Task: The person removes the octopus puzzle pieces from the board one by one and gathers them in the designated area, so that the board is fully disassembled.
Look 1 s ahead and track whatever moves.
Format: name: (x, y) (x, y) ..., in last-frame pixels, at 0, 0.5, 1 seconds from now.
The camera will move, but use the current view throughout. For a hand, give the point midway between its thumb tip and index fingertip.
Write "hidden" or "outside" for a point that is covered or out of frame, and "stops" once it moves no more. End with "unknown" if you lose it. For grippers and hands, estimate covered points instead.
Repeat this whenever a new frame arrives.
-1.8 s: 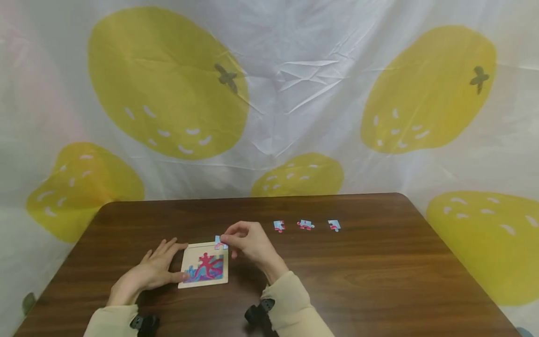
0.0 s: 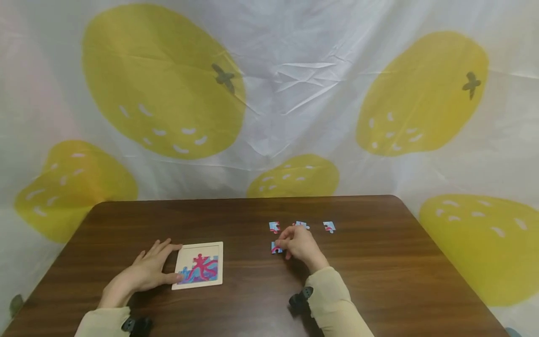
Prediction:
right hand: (280, 240) (282, 234) (261, 225)

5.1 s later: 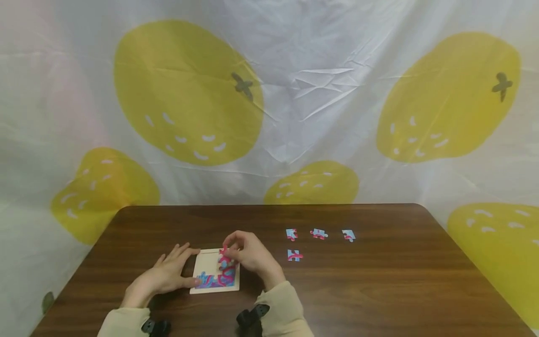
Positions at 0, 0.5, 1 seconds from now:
mostly red puzzle piece: (225, 256) (235, 252) (258, 239)
right hand: (230, 245) (241, 241) (263, 229)

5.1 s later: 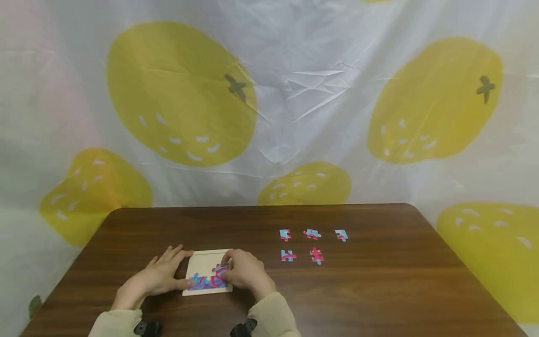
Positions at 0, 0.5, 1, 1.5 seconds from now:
blue and pink edge puzzle piece: (221, 271) (220, 270) (220, 269) (225, 255)
right hand: (229, 265) (227, 263) (229, 260) (233, 249)

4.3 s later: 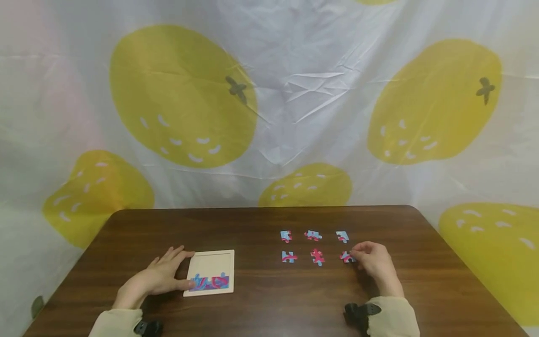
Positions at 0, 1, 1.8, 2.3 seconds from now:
right hand: (351, 248) (349, 238) (301, 236) (244, 253)

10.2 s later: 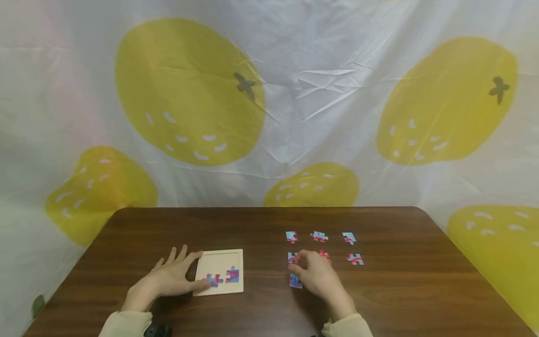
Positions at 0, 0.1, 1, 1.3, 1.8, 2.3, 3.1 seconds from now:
purple, blue and pink tabbed puzzle piece: (214, 280) (214, 280) (214, 280) (210, 282) (209, 281) (207, 275) (263, 269)
right hand: (292, 262) (289, 261) (229, 267) (225, 273) (224, 275) (216, 268) (270, 260)

